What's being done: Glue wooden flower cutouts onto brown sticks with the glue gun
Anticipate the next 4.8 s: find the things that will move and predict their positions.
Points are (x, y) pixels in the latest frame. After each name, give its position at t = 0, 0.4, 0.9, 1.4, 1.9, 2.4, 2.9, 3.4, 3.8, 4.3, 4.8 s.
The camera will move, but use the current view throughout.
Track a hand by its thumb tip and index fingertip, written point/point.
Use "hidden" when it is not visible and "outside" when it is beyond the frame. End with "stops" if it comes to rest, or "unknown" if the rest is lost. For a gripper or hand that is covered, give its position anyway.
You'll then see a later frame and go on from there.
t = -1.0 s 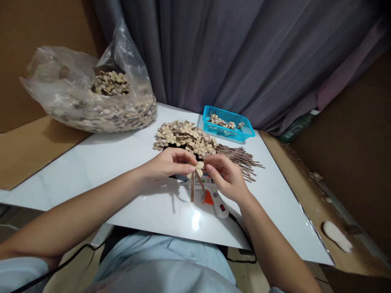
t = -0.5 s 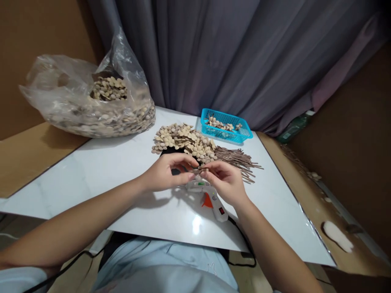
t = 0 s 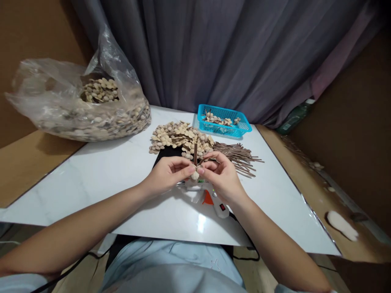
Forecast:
wooden flower cutout with brown sticks: (195, 171) (196, 172) (196, 172) (196, 171) (196, 171) (196, 170) (196, 170) (196, 170) (190, 178) (194, 173) (195, 171)
left hand: (197, 169)/(197, 172) (198, 170)/(196, 173) (197, 172)/(196, 165) (197, 171)/(193, 166) (194, 171)/(190, 166) (195, 169)/(189, 158) (195, 169)/(189, 158) (193, 169)/(187, 159) (190, 161)/(191, 160) (185, 156)/(192, 153) (196, 173)/(198, 166)
right hand: (200, 170)/(206, 159) (199, 170)/(208, 160) (200, 168)/(205, 156) (200, 168)/(206, 156) (203, 168)/(211, 156) (200, 169)/(207, 155) (200, 168)/(210, 155) (202, 169)/(211, 155) (194, 178)/(202, 163) (198, 172)/(203, 159) (202, 186)/(195, 186)

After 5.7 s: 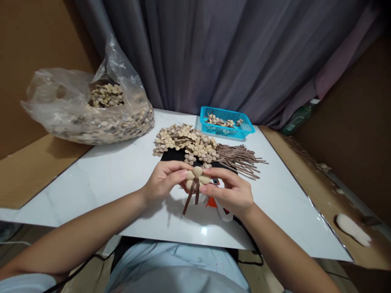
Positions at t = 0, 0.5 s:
left hand: (191, 172)/(196, 173) (195, 183)/(195, 176)

